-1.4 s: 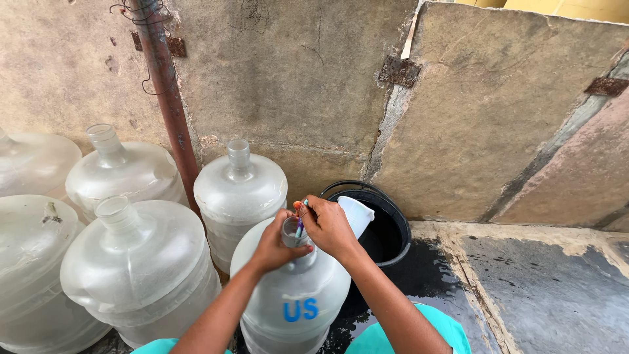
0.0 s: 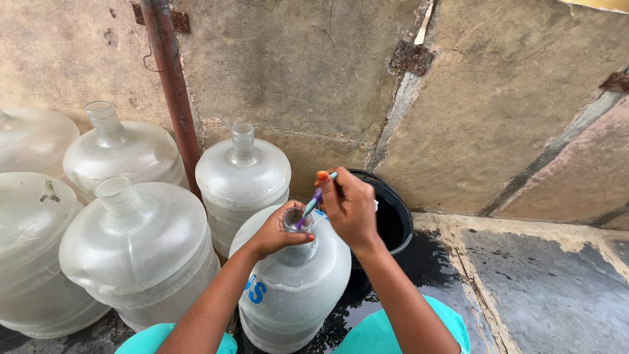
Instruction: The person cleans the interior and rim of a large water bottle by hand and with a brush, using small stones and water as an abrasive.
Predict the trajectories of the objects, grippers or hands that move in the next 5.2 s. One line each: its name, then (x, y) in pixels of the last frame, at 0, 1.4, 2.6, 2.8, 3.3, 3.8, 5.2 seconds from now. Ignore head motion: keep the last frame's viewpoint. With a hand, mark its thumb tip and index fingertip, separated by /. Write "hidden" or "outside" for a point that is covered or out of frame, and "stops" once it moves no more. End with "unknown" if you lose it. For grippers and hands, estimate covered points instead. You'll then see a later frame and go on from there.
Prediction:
large water bottle with blue US lettering: (290, 275) (285, 271) (284, 271) (282, 271) (279, 266) (280, 266) (289, 271)
purple and teal toothbrush: (314, 201) (294, 210) (293, 213) (303, 202) (293, 209) (296, 204) (294, 210)
left hand: (309, 240)/(307, 217) (305, 239)/(300, 201) (311, 234)/(284, 210) (303, 234)/(284, 207) (298, 239)/(287, 206) (301, 239)/(290, 206) (306, 247)/(301, 204)
right hand: (322, 178)/(320, 183) (294, 193)/(295, 200) (294, 194)/(293, 199) (305, 184)/(303, 189) (296, 196)/(297, 202) (299, 191)/(297, 193) (293, 193)/(296, 200)

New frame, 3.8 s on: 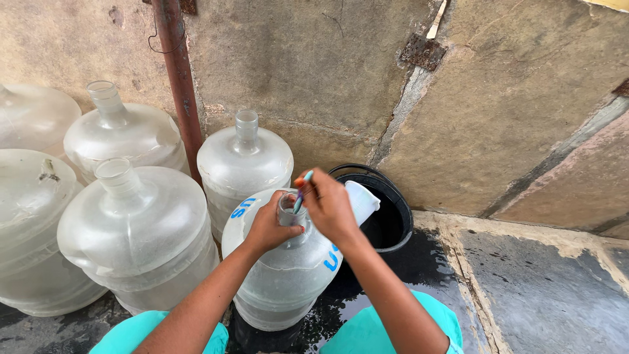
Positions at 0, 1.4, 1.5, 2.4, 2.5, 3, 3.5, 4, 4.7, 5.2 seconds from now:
purple and teal toothbrush: (300, 196) (298, 201) (309, 193) (304, 197) (299, 202) (305, 197) (311, 197) (317, 199) (325, 194) (322, 197)
left hand: (303, 231)/(293, 197) (308, 238)/(304, 196) (309, 238)/(307, 198) (308, 239)/(306, 199) (307, 238)/(303, 192) (308, 238)/(302, 196) (308, 241)/(307, 202) (304, 249)/(309, 214) (303, 245)/(308, 211) (303, 244)/(307, 209)
right hand: (303, 182)/(302, 184) (297, 185)/(300, 192) (312, 174)/(309, 177) (305, 181)/(306, 185) (296, 185)/(303, 191) (304, 181)/(306, 184) (313, 176)/(315, 180) (322, 174)/(319, 178) (333, 170)/(330, 178) (328, 174)/(325, 180)

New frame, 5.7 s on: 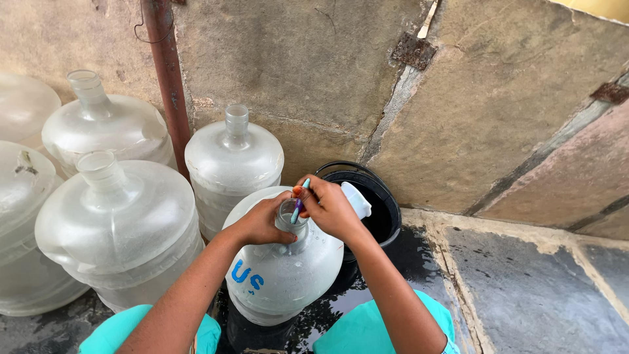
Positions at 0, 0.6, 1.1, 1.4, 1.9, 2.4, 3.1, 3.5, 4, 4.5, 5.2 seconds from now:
purple and teal toothbrush: (299, 205) (299, 205) (303, 199) (299, 203) (312, 200) (299, 211) (315, 210) (302, 219) (302, 213) (321, 196) (314, 208)
left hand: (293, 243)/(300, 204) (291, 241)/(297, 202) (303, 238)/(291, 192) (304, 233)/(294, 190) (295, 255)/(305, 212) (293, 254)/(303, 210) (294, 253)/(304, 211) (291, 254)/(307, 203) (291, 255)/(307, 200) (313, 234)/(293, 198) (302, 252)/(312, 206)
right hand: (300, 189)/(298, 194) (299, 191)/(298, 193) (306, 186)/(303, 187) (300, 188)/(300, 192) (318, 177)/(314, 183) (300, 195)/(297, 200) (324, 197)/(318, 198) (303, 207)/(298, 207) (303, 200)/(301, 203) (334, 181)/(330, 181) (319, 191)/(315, 194)

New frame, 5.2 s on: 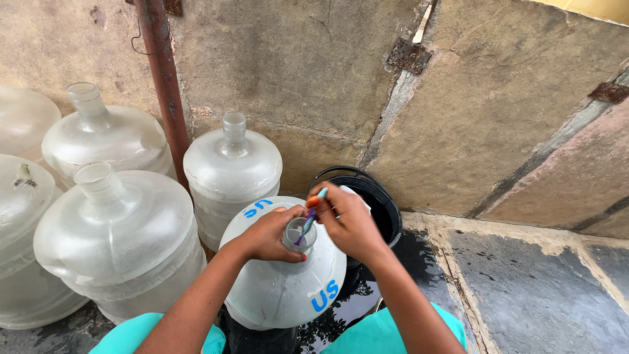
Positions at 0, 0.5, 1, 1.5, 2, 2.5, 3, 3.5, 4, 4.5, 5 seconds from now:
purple and teal toothbrush: (311, 217) (316, 213) (312, 212) (304, 215) (318, 213) (314, 209) (297, 214) (293, 220) (294, 218) (308, 214) (308, 213)
left hand: (300, 261)/(310, 215) (297, 257)/(299, 218) (296, 254)/(298, 218) (315, 242)/(295, 208) (305, 255)/(303, 216) (296, 246)/(292, 205) (295, 248)/(292, 211) (295, 249)/(292, 209) (295, 251)/(295, 210) (296, 252)/(293, 214) (308, 250)/(289, 202)
right hand: (315, 200)/(311, 204) (323, 196)/(321, 200) (321, 194)/(317, 199) (301, 203)/(303, 207) (324, 192)/(321, 198) (324, 195)/(318, 198) (295, 200)/(295, 209) (289, 207)/(287, 214) (292, 206)/(291, 219) (318, 194)/(309, 207) (311, 194)/(308, 206)

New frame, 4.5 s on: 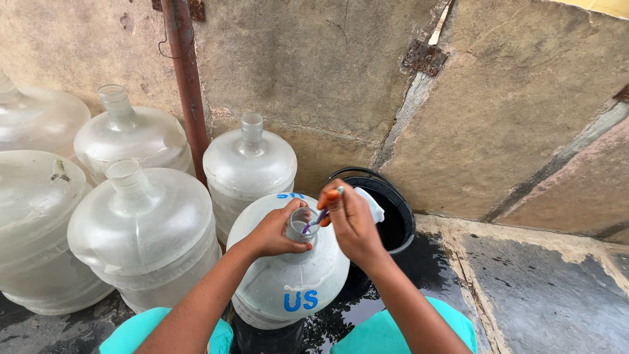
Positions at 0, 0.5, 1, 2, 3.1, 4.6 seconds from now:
left hand: (309, 250)/(307, 214) (320, 249)/(303, 202) (310, 253)/(315, 203) (306, 255)/(315, 209) stops
right hand: (332, 194)/(323, 207) (325, 193)/(322, 205) (314, 200)/(315, 215) (320, 200)/(319, 213) (332, 196)/(334, 210) (315, 207)/(320, 215)

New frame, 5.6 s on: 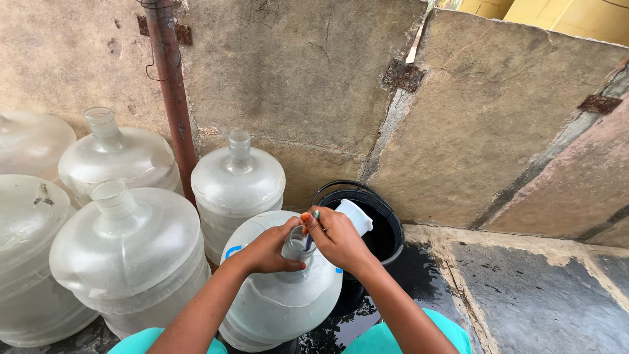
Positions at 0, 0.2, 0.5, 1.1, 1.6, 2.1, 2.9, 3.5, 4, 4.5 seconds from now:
purple and teal toothbrush: (311, 232) (322, 232) (307, 235) (313, 239) (317, 229) (321, 229) hidden hidden (308, 241) (301, 242)
left hand: (302, 270)/(304, 228) (300, 268)/(304, 228) (302, 270)/(302, 230) (305, 281)/(313, 230) (298, 268)/(311, 231) (317, 259)/(300, 225) (308, 290)/(309, 264) (310, 288)/(316, 247) (299, 281)/(304, 236) (292, 270)/(293, 229)
right hand: (303, 216)/(309, 229) (327, 210)/(329, 224) (300, 224)/(304, 229) (302, 212)/(312, 230) (330, 213)/(317, 223) (335, 211)/(321, 224) (290, 255)/(300, 260) (296, 218)/(307, 235) (316, 214)/(313, 229) (307, 250)/(310, 241)

